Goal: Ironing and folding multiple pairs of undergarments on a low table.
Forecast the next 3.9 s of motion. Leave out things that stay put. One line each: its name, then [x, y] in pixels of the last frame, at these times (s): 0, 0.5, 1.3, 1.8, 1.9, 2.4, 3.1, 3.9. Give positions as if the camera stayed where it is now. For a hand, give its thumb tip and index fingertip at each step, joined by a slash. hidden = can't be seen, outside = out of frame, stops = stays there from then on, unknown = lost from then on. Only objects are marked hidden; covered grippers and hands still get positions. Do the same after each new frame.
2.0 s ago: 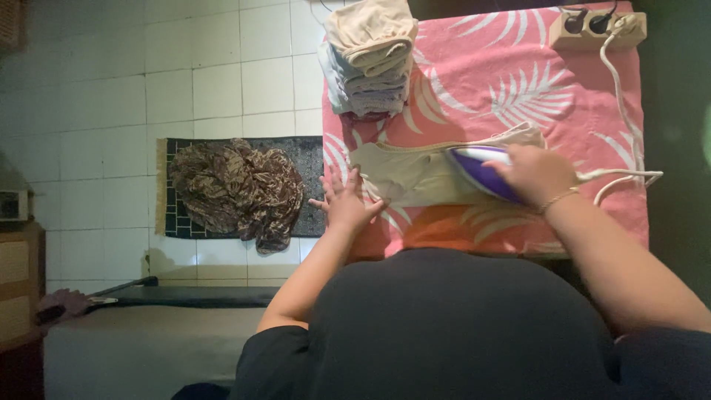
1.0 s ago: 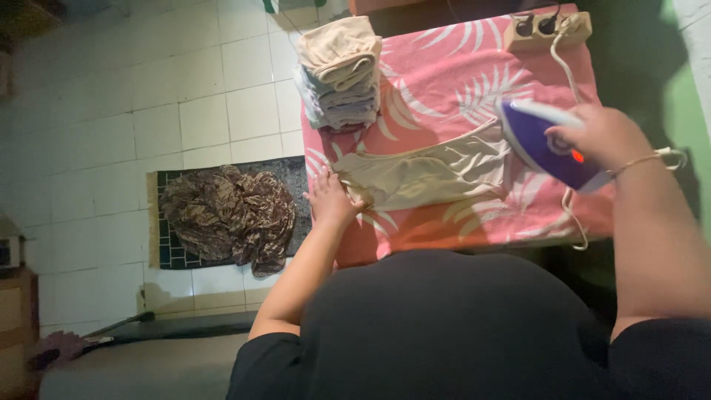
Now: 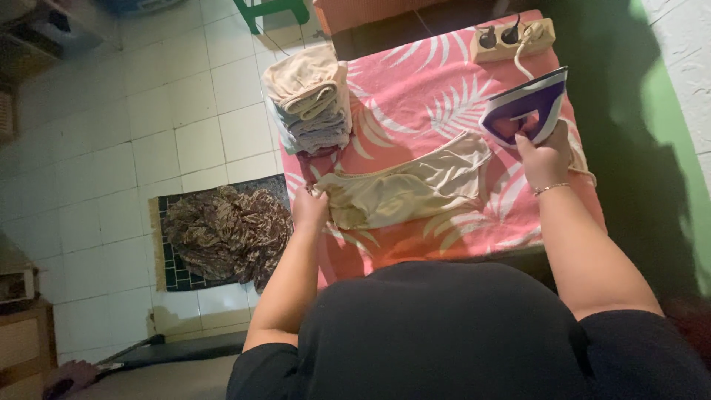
purple and white iron: [527, 109] [533, 119] [533, 119] [533, 119] [533, 119] [533, 119] [531, 110] [388, 199]
cream underwear: [405, 189] [425, 184] [413, 189] [412, 194] [412, 197] [410, 195] [390, 193] [390, 193]
left hand: [325, 190]/[310, 185] [371, 181]/[370, 180] [361, 201]/[367, 202] [406, 196]/[397, 169] [404, 190]/[396, 177] [379, 178]/[371, 171] [363, 218]/[359, 200] [355, 210]/[353, 203]
right hand: [518, 135]/[540, 126] [556, 170]/[562, 169] [419, 208]/[410, 199] [499, 199]/[508, 195] [473, 217]/[476, 211] [456, 236]/[447, 224] [540, 132]/[555, 128] [414, 186]/[433, 183]

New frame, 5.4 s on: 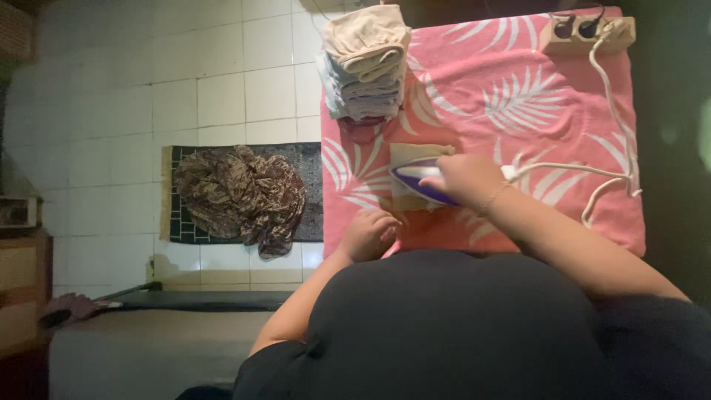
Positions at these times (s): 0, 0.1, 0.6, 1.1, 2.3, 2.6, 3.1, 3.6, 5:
purple and white iron: [435, 181] [431, 179] [451, 182] [480, 180] [576, 122] [572, 110] [584, 106] [544, 121] [544, 121]
cream underwear: [420, 172] [420, 172] [420, 172] [427, 168] [426, 171] [421, 166] [420, 153] [347, 77] [343, 49]
left hand: [394, 233]/[396, 224] [388, 228]/[389, 222] [400, 213]/[393, 196] [399, 184]/[382, 172] [416, 166]/[406, 167] [411, 159]/[411, 153] [383, 141]/[410, 134] [317, 79]/[331, 61] [382, 62]/[366, 25]
right hand: [426, 182]/[447, 176] [417, 180]/[439, 174] [444, 174]/[461, 171] [474, 164]/[492, 164] [571, 144]/[583, 120] [566, 129]/[583, 103] [578, 125]/[604, 110] [651, 157]/[690, 138] [606, 217]/[629, 213]

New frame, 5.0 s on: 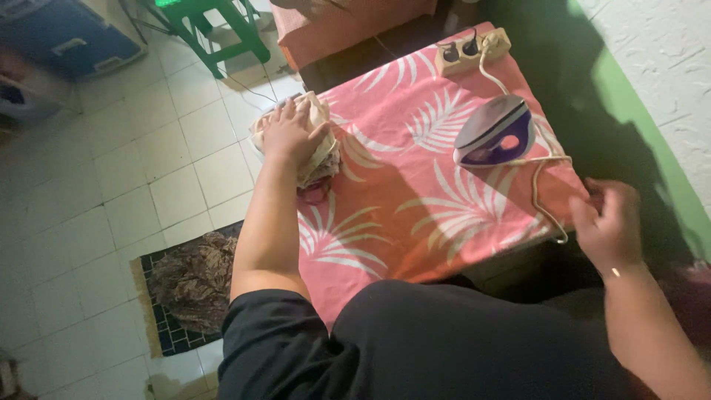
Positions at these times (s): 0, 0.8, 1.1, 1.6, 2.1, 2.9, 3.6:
cream underwear: [291, 124] [269, 139] [291, 123] [291, 126] [311, 117] [272, 300] outside
stack of folded undergarments: [306, 150] [306, 150] [297, 137] [291, 143] [303, 135] [273, 314] outside
left hand: [330, 124]/[306, 98] [265, 151]/[276, 154] [264, 137]/[284, 141] [247, 151]/[287, 149] [261, 140]/[295, 139] [232, 336]/[262, 303] outside
right hand: [573, 198]/[591, 189] [462, 202]/[464, 186] [353, 141]/[362, 122] [301, 112]/[311, 117] [328, 115]/[318, 131] [292, 284]/[292, 290] outside

